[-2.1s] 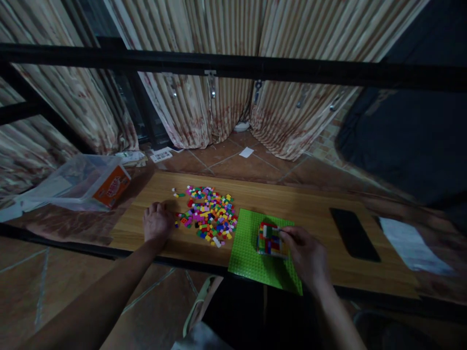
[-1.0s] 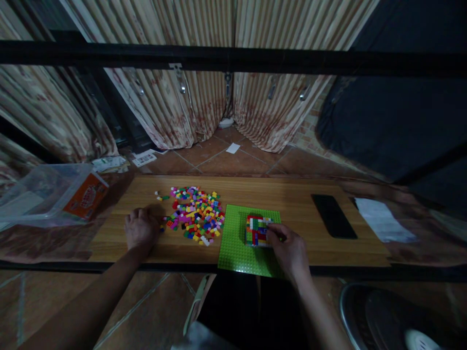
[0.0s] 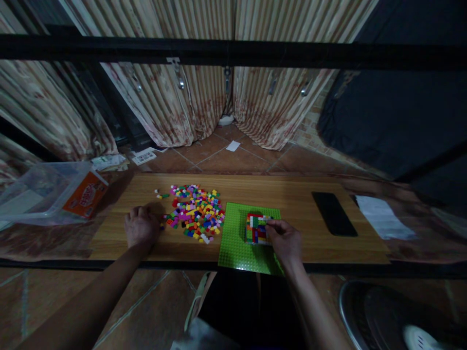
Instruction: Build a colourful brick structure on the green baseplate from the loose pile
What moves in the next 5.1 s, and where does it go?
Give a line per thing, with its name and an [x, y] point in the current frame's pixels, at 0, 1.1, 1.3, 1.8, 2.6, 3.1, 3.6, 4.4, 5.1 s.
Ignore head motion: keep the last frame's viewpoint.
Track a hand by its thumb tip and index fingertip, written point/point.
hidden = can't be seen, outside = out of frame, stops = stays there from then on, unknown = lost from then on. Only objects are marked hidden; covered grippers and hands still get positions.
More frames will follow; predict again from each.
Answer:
small orange brick: hidden hidden [215, 220] [221, 219] [220, 220] [220, 221] [223, 217] [225, 216] [227, 215]
small blue brick: hidden hidden hidden hidden hidden hidden hidden [223, 213] [282, 231]
right hand: [266, 224]/[265, 223] [212, 221]/[208, 220] [214, 219]/[211, 218] [223, 218]/[224, 217] [219, 221]/[220, 212] [221, 216]/[219, 213] [222, 212]/[221, 208] [226, 211]/[228, 209] [283, 231]/[282, 228]

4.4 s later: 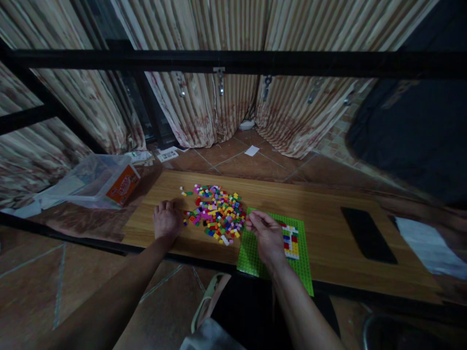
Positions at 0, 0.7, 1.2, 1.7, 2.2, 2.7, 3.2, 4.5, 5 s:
green baseplate with brick structure: [275, 249] [275, 249] [275, 249] [275, 249] [275, 249] [275, 249] [278, 245] [283, 242] [283, 242]
small blue brick: [248, 216] [309, 244] [296, 232] [297, 232] [292, 233] hidden hidden hidden hidden
right hand: [252, 214]/[252, 212] [312, 244]/[309, 240] [298, 234]/[295, 233] [300, 233]/[295, 231] [296, 233]/[297, 233] [295, 233]/[299, 233] [269, 237]/[297, 222] [252, 223]/[247, 223] [248, 221]/[244, 221]

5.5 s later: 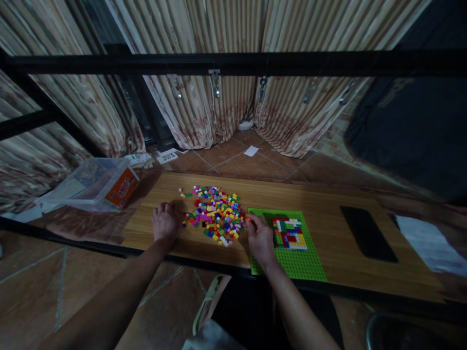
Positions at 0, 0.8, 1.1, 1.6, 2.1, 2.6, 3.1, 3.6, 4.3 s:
small orange brick: [247, 221] [243, 218] [246, 221] [263, 228] [306, 235] [301, 227] [301, 226] hidden hidden
right hand: [249, 221]/[245, 216] [244, 221]/[242, 217] [245, 223]/[245, 220] [265, 233]/[259, 228] [309, 237]/[306, 234] [303, 227]/[298, 226] [302, 224]/[302, 222] [302, 226]/[305, 220] [250, 225]/[246, 218]

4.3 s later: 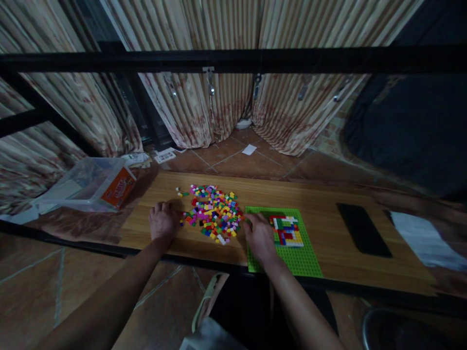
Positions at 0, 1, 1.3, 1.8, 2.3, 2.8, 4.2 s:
small red brick: [243, 219] [273, 227] [302, 229] [295, 226] [299, 225] [297, 225] hidden
right hand: [247, 223]/[243, 217] [277, 230]/[271, 228] [308, 230]/[304, 230] [299, 224]/[298, 227] [302, 222]/[297, 227] [298, 222]/[297, 225] [233, 235]/[230, 232]

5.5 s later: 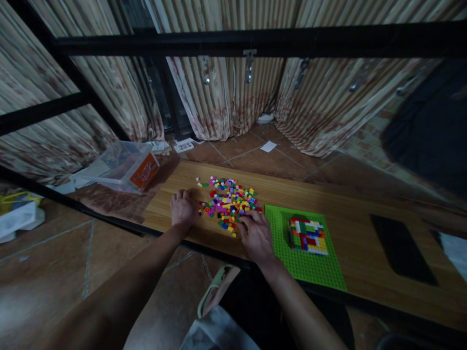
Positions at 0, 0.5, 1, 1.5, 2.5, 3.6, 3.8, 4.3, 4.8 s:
small yellow-orange brick: hidden hidden hidden hidden hidden hidden hidden [244, 211] [295, 229]
right hand: [241, 223]/[237, 221] [236, 222]/[229, 221] [242, 221]/[234, 219] [222, 216]/[218, 213] [224, 214]/[222, 214] [243, 222]/[238, 221] [244, 220]/[238, 218] [247, 215]/[240, 211] [297, 235]/[290, 231]

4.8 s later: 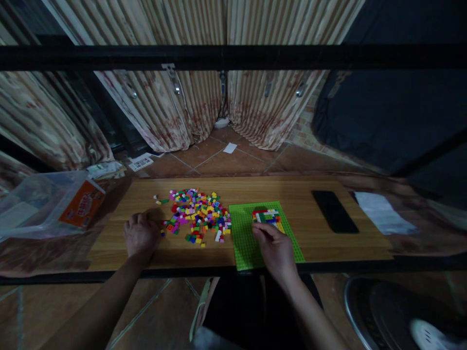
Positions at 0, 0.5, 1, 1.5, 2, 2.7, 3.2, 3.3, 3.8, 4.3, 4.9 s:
small yellow-orange brick: [254, 225] [279, 219] [277, 218] [277, 217] [277, 218] [278, 216] [278, 217] hidden hidden hidden hidden
right hand: [255, 230]/[251, 227] [283, 220]/[278, 219] [280, 219]/[275, 219] [281, 219]/[276, 218] [277, 218]/[278, 217] [278, 218]/[280, 215] [278, 217]/[279, 216] [283, 219]/[283, 217] [258, 237]/[254, 232] [218, 243]/[217, 230] [220, 236]/[216, 228]

